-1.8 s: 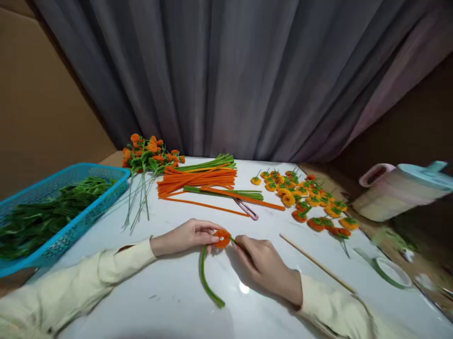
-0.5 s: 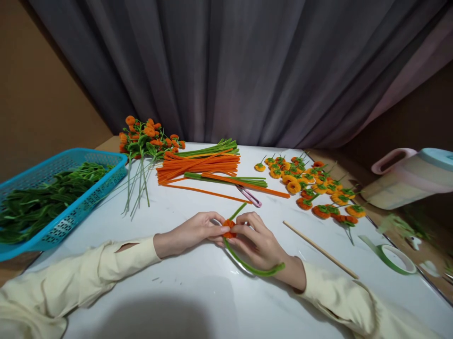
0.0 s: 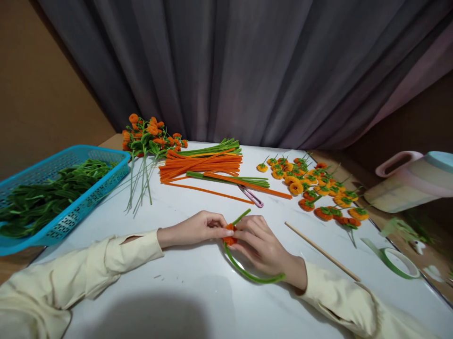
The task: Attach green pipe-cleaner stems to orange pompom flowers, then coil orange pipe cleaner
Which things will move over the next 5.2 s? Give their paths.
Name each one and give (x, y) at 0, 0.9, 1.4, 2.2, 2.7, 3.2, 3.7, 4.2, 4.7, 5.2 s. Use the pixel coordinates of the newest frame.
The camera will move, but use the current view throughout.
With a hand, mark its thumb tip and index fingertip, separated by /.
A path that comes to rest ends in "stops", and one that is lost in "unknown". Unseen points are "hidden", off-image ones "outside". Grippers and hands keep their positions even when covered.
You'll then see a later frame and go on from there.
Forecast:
orange pompom flower with green pipe-cleaner stem: (230, 234) (231, 235) (232, 230) (230, 229) (232, 224) (232, 220) (233, 227) (235, 226) (229, 211) (219, 218)
left hand: (234, 232)/(228, 237) (234, 233)/(228, 240) (231, 222)/(227, 235) (231, 228)/(224, 231) (230, 223)/(233, 230) (232, 217)/(236, 217) (232, 225)/(236, 233) (235, 229)/(240, 237) (224, 223)/(238, 220) (228, 214)/(230, 214)
right hand: (234, 244)/(229, 237) (232, 243)/(229, 243) (233, 238)/(233, 238) (233, 234)/(231, 232) (237, 231)/(226, 230) (235, 230)/(228, 228) (237, 233)/(233, 242) (235, 236)/(231, 230) (235, 236)/(226, 235) (235, 237)/(227, 241)

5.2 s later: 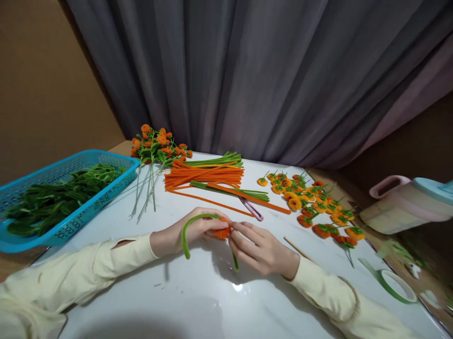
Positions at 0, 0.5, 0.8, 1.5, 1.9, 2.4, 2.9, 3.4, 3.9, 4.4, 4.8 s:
orange pompom flower with green pipe-cleaner stem: (222, 229) (217, 222) (218, 222) (218, 242) (216, 239) (215, 227) (222, 220) (219, 233) (219, 237) (222, 226) (220, 222)
left hand: (231, 225)/(233, 225) (225, 218)/(223, 224) (225, 220)/(225, 224) (231, 235)/(221, 247) (230, 233)/(219, 244) (220, 222)/(218, 223) (217, 210)/(221, 214) (230, 230)/(231, 236) (226, 233)/(231, 240) (228, 233)/(233, 223) (221, 227)/(227, 213)
right hand: (236, 249)/(228, 253) (223, 227)/(226, 232) (225, 229)/(230, 234) (227, 239)/(231, 240) (226, 234)/(231, 239) (229, 225)/(229, 231) (236, 234)/(226, 235) (229, 246)/(221, 247) (233, 231)/(227, 237) (232, 235)/(227, 237) (226, 237)/(224, 234)

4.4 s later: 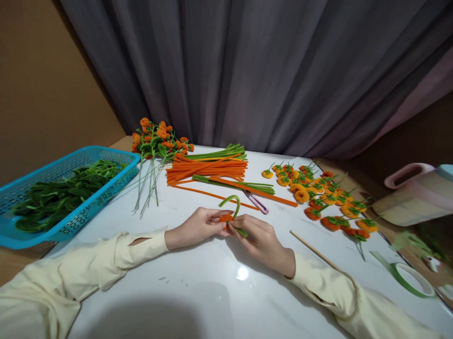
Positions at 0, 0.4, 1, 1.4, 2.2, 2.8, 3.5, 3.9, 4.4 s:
orange pompom flower with green pipe-cleaner stem: (226, 220) (224, 216) (226, 216) (226, 216) (225, 216) (225, 216) (223, 210) (222, 215) (226, 216)
left hand: (233, 227)/(237, 217) (225, 222)/(230, 207) (223, 222)/(233, 207) (224, 221)/(233, 207) (227, 216)/(231, 212) (226, 216)/(233, 213) (222, 208)/(225, 206) (223, 210)/(226, 213) (228, 213)/(230, 217)
right hand: (236, 229)/(231, 232) (230, 232)/(228, 228) (225, 229)/(225, 236) (230, 221)/(225, 231) (230, 225)/(225, 235) (231, 226)/(226, 235) (233, 215)/(231, 217) (233, 222)/(230, 214) (232, 216)/(228, 216)

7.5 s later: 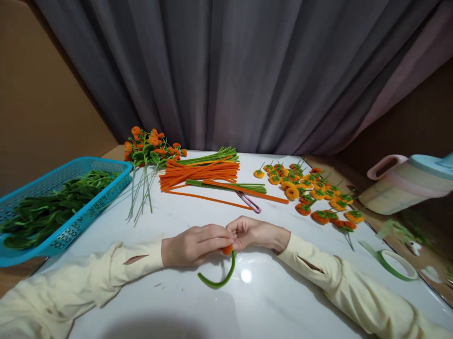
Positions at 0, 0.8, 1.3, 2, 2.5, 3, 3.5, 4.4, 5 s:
orange pompom flower with green pipe-cleaner stem: (227, 249) (225, 222) (223, 224) (226, 223) (221, 218) (221, 229) (221, 229) (221, 219) (221, 232)
left hand: (218, 250)/(237, 242) (218, 227)/(231, 220) (223, 234)/(234, 212) (225, 225)/(237, 218) (222, 222)/(227, 226) (225, 216)/(220, 231) (226, 218)/(221, 233) (222, 212)/(222, 219) (222, 240)/(223, 227)
right hand: (232, 250)/(230, 245) (224, 226)/(226, 228) (223, 227)/(227, 233) (234, 233)/(226, 241) (227, 223)/(229, 231) (224, 218)/(228, 235) (224, 219)/(228, 232) (226, 216)/(225, 223) (223, 241)/(221, 237)

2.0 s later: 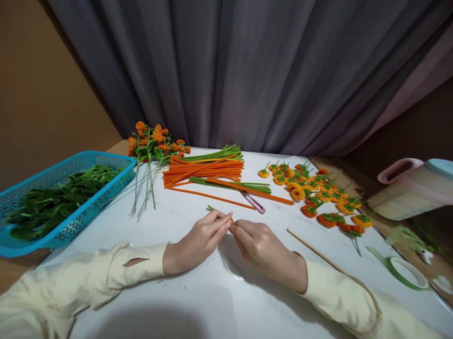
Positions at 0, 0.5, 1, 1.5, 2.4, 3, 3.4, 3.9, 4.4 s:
orange pompom flower with green pipe-cleaner stem: (230, 222) (225, 217) (225, 228) (225, 229) (225, 218) (225, 232) (226, 246) (255, 251) (241, 255)
left hand: (229, 225)/(241, 218) (226, 221)/(231, 226) (229, 216)/(224, 230) (230, 217)/(224, 232) (226, 211)/(226, 219) (226, 240)/(227, 227) (226, 251)/(235, 246) (239, 262)/(234, 266) (241, 254)/(236, 261)
right hand: (238, 234)/(230, 241) (231, 223)/(233, 231) (228, 218)/(232, 234) (228, 219)/(232, 232) (230, 215)/(229, 222) (226, 241)/(224, 236) (233, 255)/(228, 256) (273, 262)/(257, 269) (256, 265)/(243, 270)

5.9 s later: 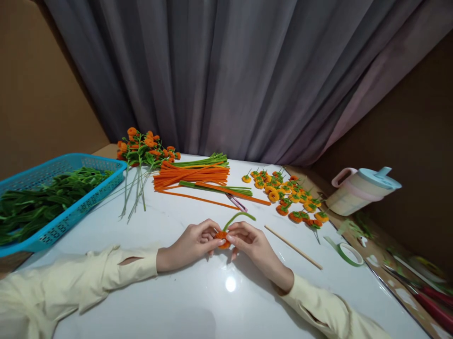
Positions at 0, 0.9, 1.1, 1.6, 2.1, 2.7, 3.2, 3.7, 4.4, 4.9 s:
orange pompom flower with green pipe-cleaner stem: (223, 239) (225, 244) (224, 244) (227, 239) (227, 241) (227, 244) (227, 246) (224, 249) (223, 242) (223, 247)
left hand: (226, 240)/(221, 235) (228, 242)/(226, 242) (228, 245)/(225, 246) (227, 239)/(225, 237) (223, 240)/(224, 242) (216, 242)/(223, 242) (228, 240)/(223, 244) (230, 244)/(222, 247) (225, 237)/(221, 238) (226, 244)/(223, 241)
right hand: (229, 236)/(227, 233) (232, 242)/(232, 244) (231, 241)/(232, 246) (241, 238)/(234, 242) (240, 239)/(234, 245) (232, 239)/(235, 246) (233, 242)/(234, 248) (240, 245)/(232, 252) (237, 242)/(228, 244) (242, 245)/(229, 252)

